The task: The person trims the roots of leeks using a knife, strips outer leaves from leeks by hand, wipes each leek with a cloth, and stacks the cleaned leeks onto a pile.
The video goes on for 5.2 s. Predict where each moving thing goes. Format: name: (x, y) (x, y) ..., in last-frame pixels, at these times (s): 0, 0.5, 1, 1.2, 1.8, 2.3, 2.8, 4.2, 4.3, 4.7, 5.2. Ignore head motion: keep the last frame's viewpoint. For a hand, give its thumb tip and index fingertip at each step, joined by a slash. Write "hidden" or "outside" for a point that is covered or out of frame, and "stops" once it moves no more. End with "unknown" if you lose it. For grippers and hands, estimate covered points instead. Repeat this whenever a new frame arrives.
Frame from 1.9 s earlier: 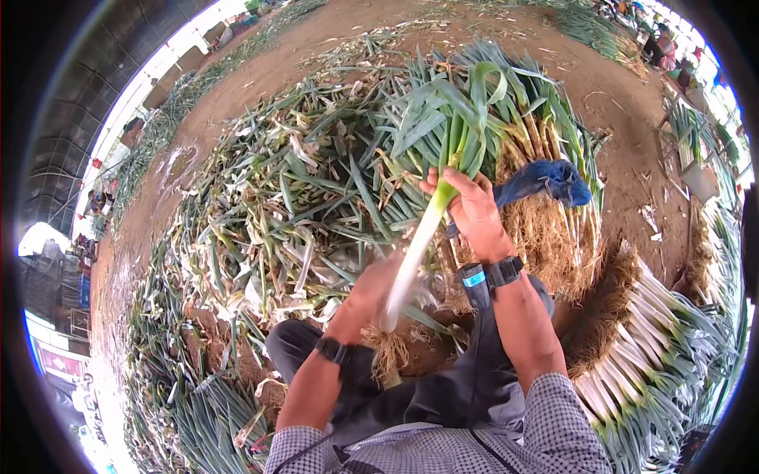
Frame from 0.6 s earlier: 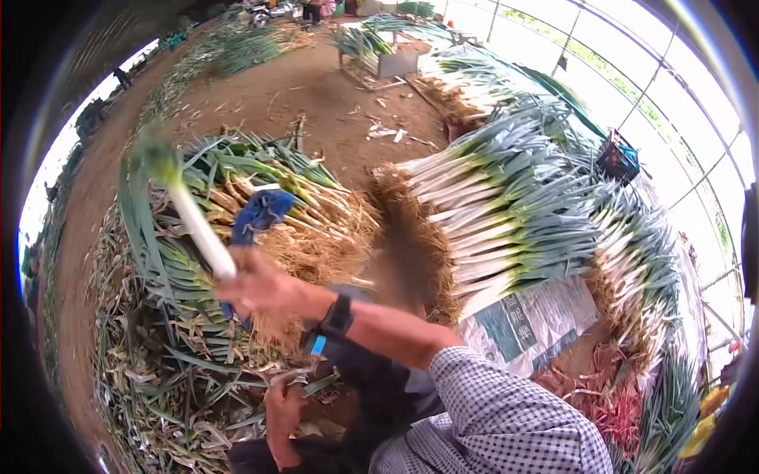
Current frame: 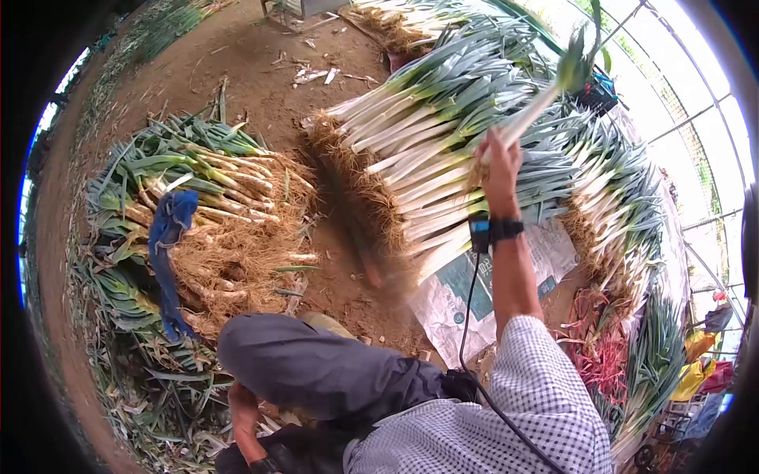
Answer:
peeled leek with thick white stalk: (540, 107) (489, 214) (479, 225) (481, 224) (482, 235) (482, 239) (475, 239) hidden hidden hidden hidden
blue cloth: (168, 243) (168, 243) (168, 243) (168, 243) (168, 243) (168, 243) (168, 243) (142, 234) (122, 155) (243, 113) (235, 209)
small knife: hidden hidden hidden hidden hidden hidden hidden (210, 406) (213, 405) (226, 397) (224, 385)
left hand: (251, 384)/(254, 380) (249, 381)/(243, 370) (253, 400)/(250, 393) (258, 400)/(255, 394) (257, 404)/(253, 395) (261, 411)/(258, 406) (262, 398)/(257, 390) (214, 411)/(205, 404) (216, 410)/(207, 406) (229, 411)/(222, 403) (230, 396)/(224, 387)
right hand: (488, 132)/(489, 136) (433, 231)/(428, 241) (423, 245)/(424, 252) (425, 247)/(430, 256) (436, 245)/(438, 255) (439, 247)/(437, 255) (437, 263)/(437, 272) (115, 196)/(121, 197) (116, 144)/(122, 148) (207, 97)/(218, 93) (172, 214)/(173, 208)

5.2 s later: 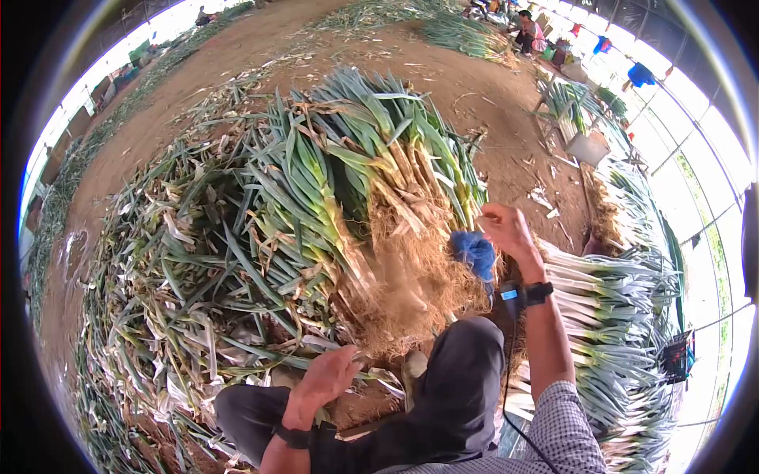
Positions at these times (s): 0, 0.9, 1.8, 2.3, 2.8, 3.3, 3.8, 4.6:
leek with long green leaves: hidden (300, 179) (318, 269) (304, 263) (268, 300) (295, 271) (307, 281) (302, 299)
left hand: (359, 366)/(353, 352) (320, 373)/(311, 365) (327, 341)/(343, 345) (309, 331)/(324, 343) (282, 341)/(289, 352) (303, 393)/(301, 384) (280, 303)/(296, 304) (296, 332)/(307, 324)
right hand: (481, 221)/(481, 216) (332, 245)/(328, 220) (342, 308)/(349, 309) (309, 242)/(315, 240) (150, 324)/(148, 312) (301, 235)/(296, 237) (308, 235)/(292, 242) (296, 257)/(280, 272)

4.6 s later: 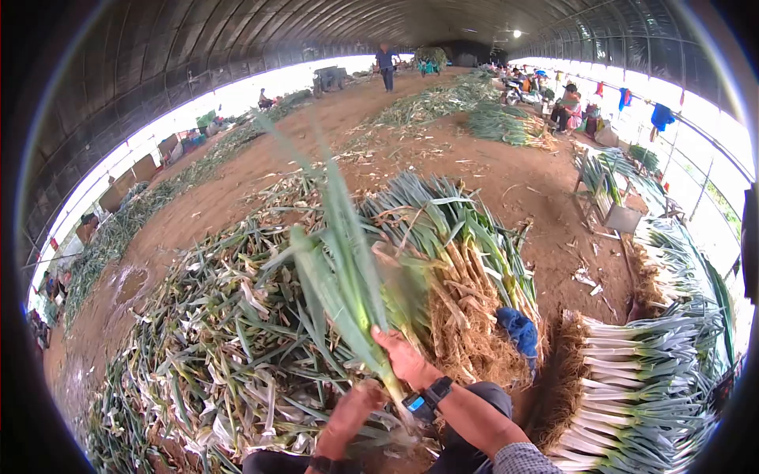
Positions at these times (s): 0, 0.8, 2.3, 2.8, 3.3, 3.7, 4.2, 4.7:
leek with long green leaves: (377, 359) (398, 339) (439, 318) (403, 319) (406, 334) (390, 333) (390, 326) (395, 332)
left hand: (365, 387)/(375, 383) (386, 384)/(388, 382) (303, 394)/(307, 388) (357, 367)/(349, 352) (394, 362)/(399, 362) (394, 350)/(385, 344) (387, 341)/(390, 344) (394, 362)/(393, 359)
right hand: (377, 328)/(361, 339) (411, 312)/(395, 324) (469, 286)/(449, 293) (435, 290)/(419, 288) (423, 299)/(407, 297) (410, 305)/(398, 301) (404, 308)/(390, 306) (415, 302)/(393, 312)

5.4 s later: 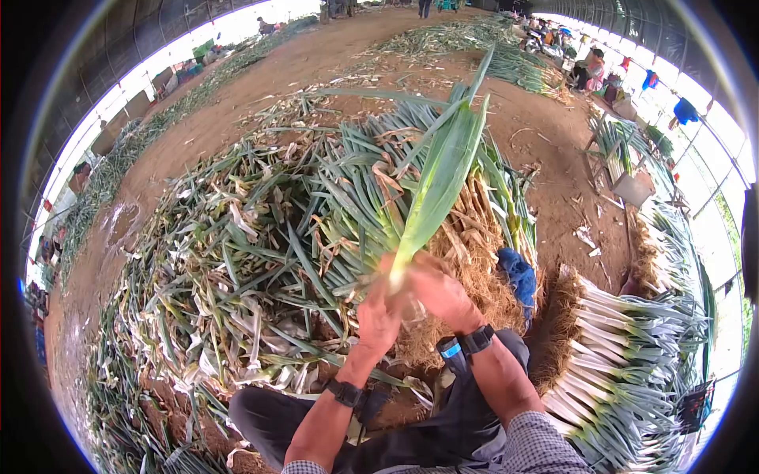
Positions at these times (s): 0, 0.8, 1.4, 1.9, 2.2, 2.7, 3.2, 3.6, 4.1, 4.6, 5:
leek with long green leaves: (404, 254) (450, 238) (424, 229) (451, 244) (444, 254) (442, 260) (450, 248) (405, 265) (390, 279) (446, 250) (406, 253)
left hand: (403, 294)/(393, 271) (312, 350)/(313, 347) (375, 340)/(368, 326) (378, 321)/(385, 314) (369, 332)/(381, 332) (369, 339)/(370, 336) (275, 317)/(280, 321) (395, 272)/(389, 282) (361, 265)/(371, 268) (271, 313)/(274, 311) (312, 298)/(304, 277)
right hand: (418, 272)/(402, 259) (456, 203)/(456, 208) (439, 217)/(420, 210) (458, 214)/(446, 216) (474, 215)/(451, 209) (472, 213)/(446, 208) (486, 211)/(467, 204) (410, 255)/(407, 241) (395, 262)/(392, 252) (481, 214)/(456, 225) (434, 223)/(427, 223)

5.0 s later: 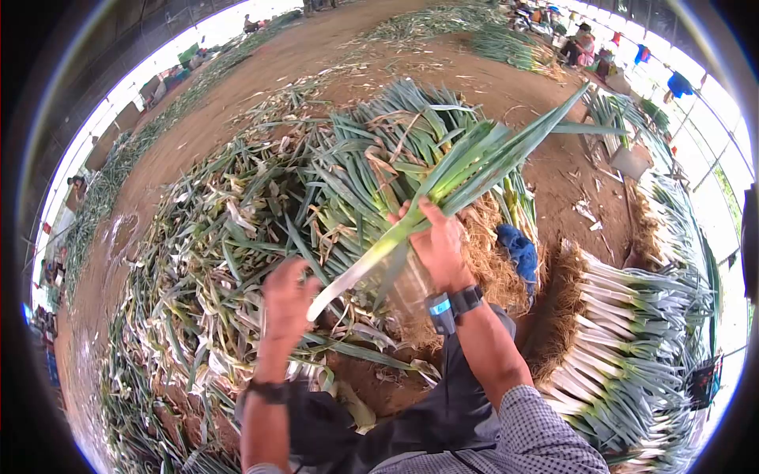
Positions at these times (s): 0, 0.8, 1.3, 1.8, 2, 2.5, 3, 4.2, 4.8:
leek with long green leaves: (400, 232) (413, 235) (445, 221) (414, 223) (425, 219) (438, 220) (428, 222) (443, 230) (482, 230)
left hand: (310, 285)/(300, 264) (369, 263)/(358, 262) (150, 337)/(148, 343) (317, 329)/(312, 313) (337, 331)/(336, 321) (355, 339)/(356, 329) (364, 339)/(357, 322) (323, 336)/(326, 339) (384, 333)/(383, 325)
right hand: (426, 200)/(418, 201) (419, 220)/(420, 212) (465, 196)/(464, 195) (434, 194)/(433, 192) (439, 191)/(436, 189) (453, 190)/(446, 190) (450, 192)/(438, 189) (466, 187)/(433, 191) (501, 194)/(469, 193)

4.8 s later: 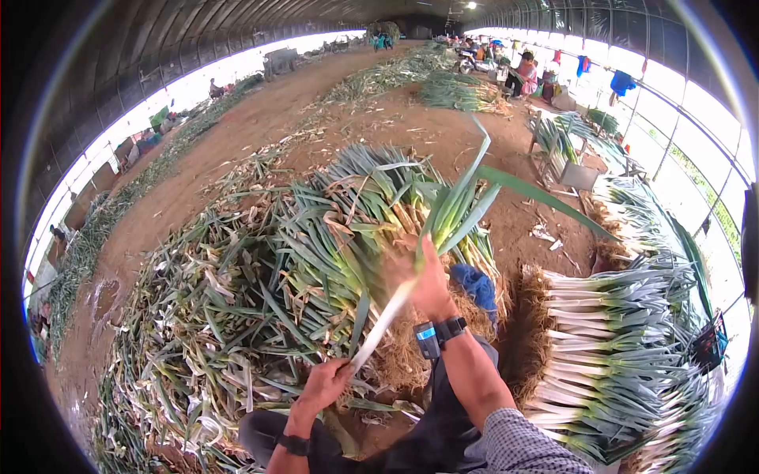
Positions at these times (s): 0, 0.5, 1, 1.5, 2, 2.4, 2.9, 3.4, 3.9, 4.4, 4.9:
leek with long green leaves: (420, 270) (423, 272) (434, 269) (413, 277) (415, 264) (422, 260) (422, 265) (416, 276) (410, 275) (422, 266) (356, 288)
left hand: (352, 369)/(350, 363) (343, 364)/(345, 368) (313, 355)/(310, 352) (373, 357)/(368, 352) (369, 369)/(371, 361) (368, 378)/(368, 369) (371, 370)/(365, 355) (357, 362)/(351, 355) (361, 361)/(357, 360) (305, 378)/(295, 362) (353, 330)/(339, 313)
right hand: (429, 237)/(405, 241) (443, 231)/(417, 237) (455, 233)/(429, 236) (425, 241)/(405, 250) (424, 239)/(408, 245) (426, 239)/(422, 245) (429, 246)/(422, 249) (418, 252)/(417, 257) (413, 251)/(409, 258) (430, 241)/(424, 249) (361, 265)/(351, 270)

